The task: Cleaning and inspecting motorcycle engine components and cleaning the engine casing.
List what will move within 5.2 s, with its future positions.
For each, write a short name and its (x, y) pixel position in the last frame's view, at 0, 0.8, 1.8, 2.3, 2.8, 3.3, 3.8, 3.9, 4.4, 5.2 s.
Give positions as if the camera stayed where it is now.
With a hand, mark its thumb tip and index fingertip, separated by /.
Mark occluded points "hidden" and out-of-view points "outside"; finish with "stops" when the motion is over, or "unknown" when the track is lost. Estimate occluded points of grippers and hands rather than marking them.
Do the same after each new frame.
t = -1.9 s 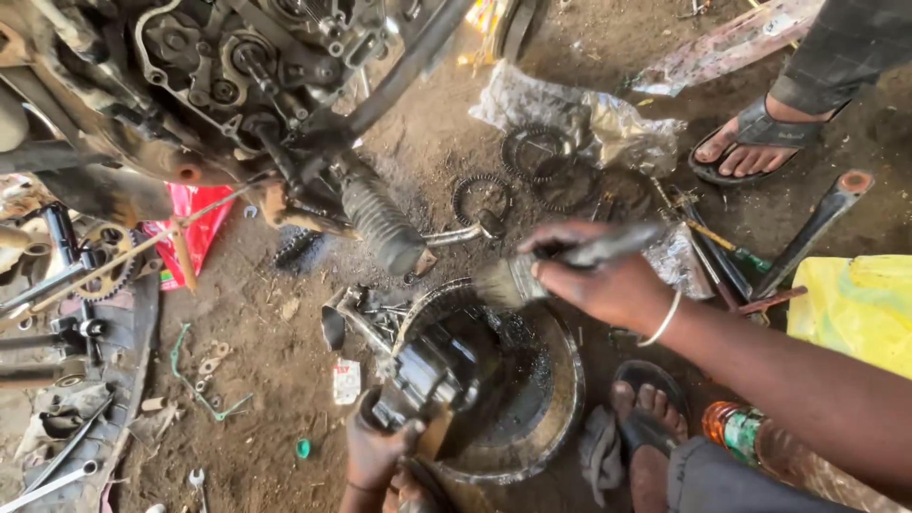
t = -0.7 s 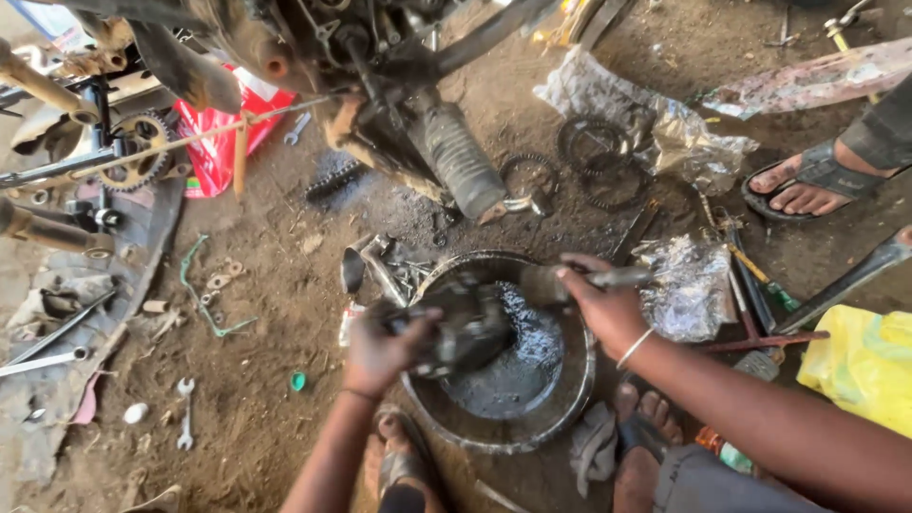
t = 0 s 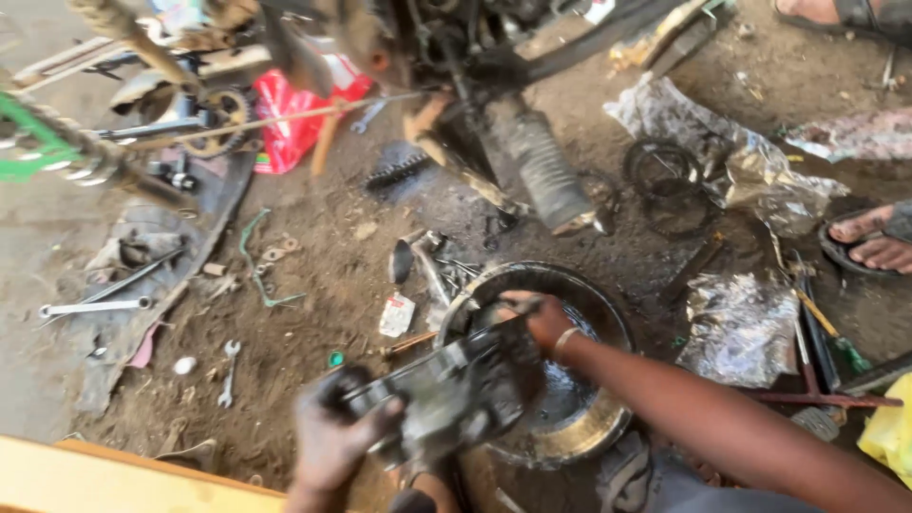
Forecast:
oily metal engine cover: (456, 395) (497, 349) (494, 341) (472, 333) (491, 342) (478, 360) (461, 354) (464, 355) (467, 352) (470, 347)
paint brush: (516, 309) (619, 320) (629, 306) (644, 340) (608, 301) (630, 307) (602, 341) (617, 338) (604, 317) (623, 304)
left hand: (395, 407)/(378, 402) (479, 316)/(467, 318) (424, 319)/(434, 329) (397, 322)/(412, 334) (419, 322)/(429, 336) (399, 322)/(403, 339) (388, 324)/(384, 345) (384, 320)/(377, 340) (386, 320)/(392, 331) (386, 325)/(387, 344)
right hand: (506, 314)/(504, 298) (579, 307)/(570, 289) (606, 309)/(600, 296) (600, 333)/(593, 316) (584, 299)/(575, 291) (612, 298)/(607, 290) (578, 344)/(569, 324) (599, 342)/(594, 331) (581, 317)/(571, 305) (607, 309)/(598, 292)

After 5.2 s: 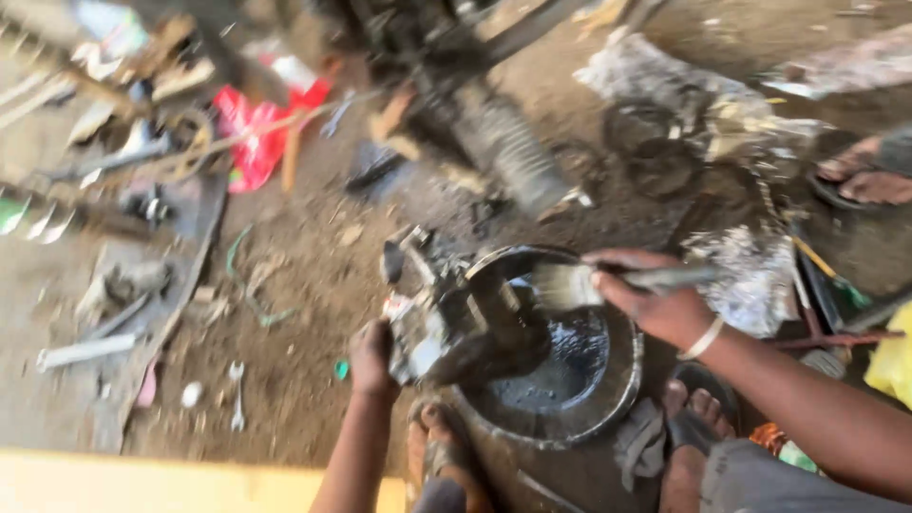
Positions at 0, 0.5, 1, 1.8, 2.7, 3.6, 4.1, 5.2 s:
oily metal engine cover: (467, 336) (469, 328) (465, 316) (477, 328) (476, 331) (485, 337) (483, 328) (483, 315)
paint brush: (616, 281) (581, 287) (540, 346) (532, 332) (508, 345) (531, 300) (555, 276) (581, 342)
left hand: (382, 321)/(384, 340) (391, 311)/(407, 325) (406, 292)/(423, 327) (442, 305)/(441, 333) (448, 310)/(449, 326) (458, 313)/(458, 322) (453, 316)/(454, 324) (445, 301)/(445, 308)
right hand: (600, 287)/(590, 271) (547, 292)/(536, 267) (527, 337)/(513, 315) (520, 327)/(505, 306) (492, 326)/(485, 310) (518, 301)/(506, 286) (512, 344)/(500, 340) (564, 314)/(560, 284)

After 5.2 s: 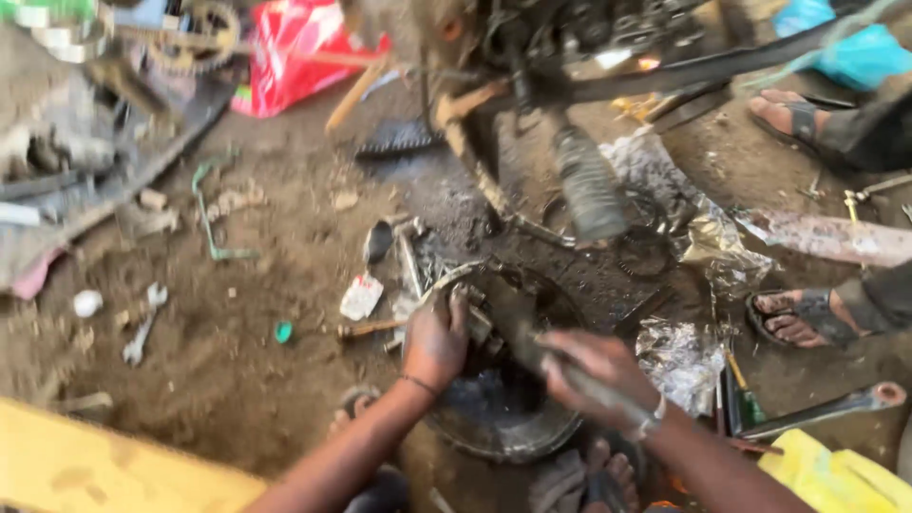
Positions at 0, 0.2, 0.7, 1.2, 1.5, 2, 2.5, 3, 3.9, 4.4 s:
oily metal engine cover: (489, 322) (491, 319) (500, 317) (496, 340) (492, 377) (455, 364) (467, 374) (463, 386) (447, 317) (401, 349)
paint brush: (573, 373) (613, 349) (581, 369) (594, 356) (614, 326) (515, 312) (511, 318) (519, 331) (515, 344) (502, 355)
left hand: (459, 297)/(451, 305) (466, 298)/(449, 303) (475, 307)/(477, 318) (501, 370)/(488, 363) (497, 474)/(484, 461) (440, 473)/(429, 463) (456, 492)/(460, 459) (439, 389)/(400, 362) (430, 365)/(445, 291) (365, 343)/(366, 275)
right hand: (567, 343)/(566, 316) (574, 344)/(568, 326) (573, 375)/(567, 353) (607, 355)/(595, 348) (630, 331)/(619, 321) (510, 317)/(514, 310) (501, 323)/(507, 311) (507, 332)/(511, 323) (505, 357)/(505, 339) (494, 375)/(489, 349)

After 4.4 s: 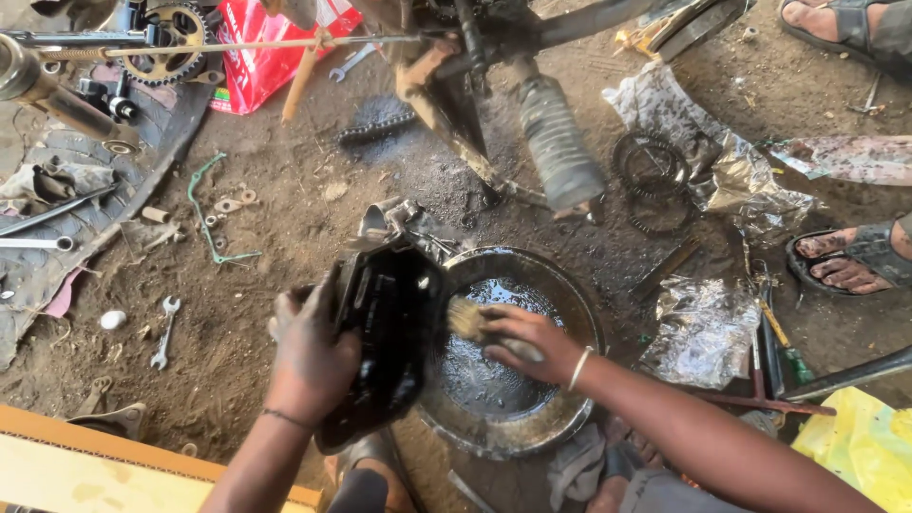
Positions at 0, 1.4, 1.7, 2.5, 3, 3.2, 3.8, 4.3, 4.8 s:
oily metal engine cover: (382, 342) (491, 305) (495, 296) (497, 301) (496, 301) (495, 302) (496, 308) (494, 310) (496, 296)
paint brush: (494, 333) (536, 333) (527, 336) (555, 330) (556, 341) (514, 387) (540, 359) (508, 384) (508, 355)
left hand: (343, 341)/(336, 272) (478, 343)/(487, 272) (478, 344)/(491, 270) (488, 340)/(488, 273) stops
right hand: (487, 355)/(481, 328) (529, 358)/(515, 347) (515, 343)/(508, 329) (534, 330)/(531, 314) (530, 372)/(533, 376) (532, 380)/(527, 371) (534, 336)/(523, 323) (527, 325)/(514, 322) (515, 355)/(498, 332)

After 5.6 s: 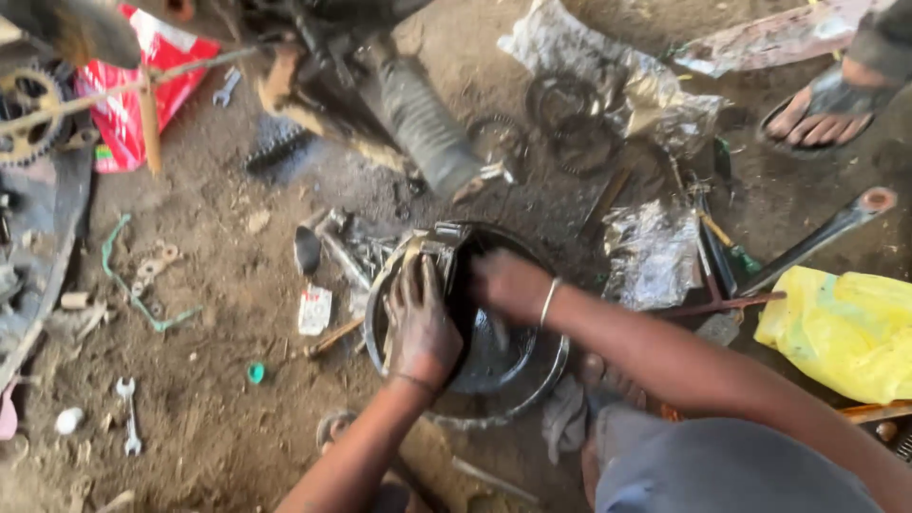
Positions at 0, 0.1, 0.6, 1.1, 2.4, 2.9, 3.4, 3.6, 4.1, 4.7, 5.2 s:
oily metal engine cover: (442, 288) (448, 285) (446, 282) (448, 285) (449, 288) (445, 283) (442, 283) (444, 290) (440, 293) (444, 296) (450, 304)
paint brush: (476, 285) (477, 338) (486, 289) (484, 322) (507, 312) (507, 308) (505, 282) (506, 290) (485, 338) (490, 308) (469, 383)
right hand: (493, 319)/(478, 301) (479, 335)/(472, 317) (475, 298)/(478, 290) (496, 303)/(476, 288) (485, 325)/(482, 323) (486, 321)/(485, 319) (489, 307)/(495, 311) (487, 274)/(490, 279) (471, 262)/(475, 266) (474, 274)/(478, 280) (470, 278)/(464, 270)

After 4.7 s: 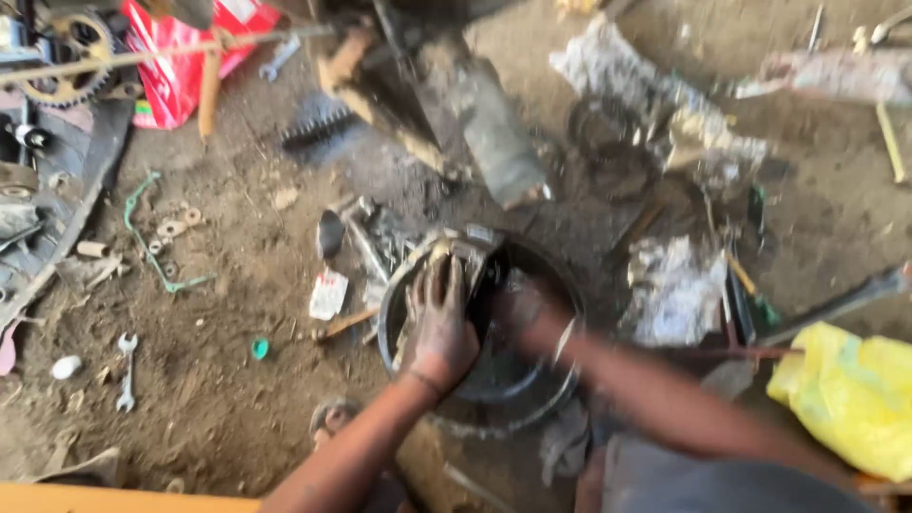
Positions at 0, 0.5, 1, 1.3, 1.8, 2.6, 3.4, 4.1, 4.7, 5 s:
oily metal engine cover: (467, 288) (472, 297) (477, 281) (467, 309) (446, 309) (426, 271) (358, 270) (353, 290) (443, 253) (454, 257)
paint brush: (510, 306) (480, 378) (498, 345) (508, 339) (551, 375) (492, 380) (511, 344) (459, 316) (490, 324) (510, 306)
left hand: (461, 322)/(454, 259) (465, 329)/(454, 265) (471, 310)/(459, 244) (522, 251)/(469, 180) (444, 246)/(441, 220) (388, 298)/(381, 253) (336, 300)/(281, 261) (327, 335)/(260, 315) (429, 301)/(422, 238) (443, 301)/(437, 233)
right hand: (499, 270)/(501, 277) (494, 273)/(488, 264) (487, 312)/(485, 307) (490, 349)/(493, 347) (555, 397)/(532, 380) (495, 398)/(471, 393) (513, 363)/(493, 346) (455, 325)/(442, 317) (496, 333)/(465, 320) (509, 327)/(500, 320)

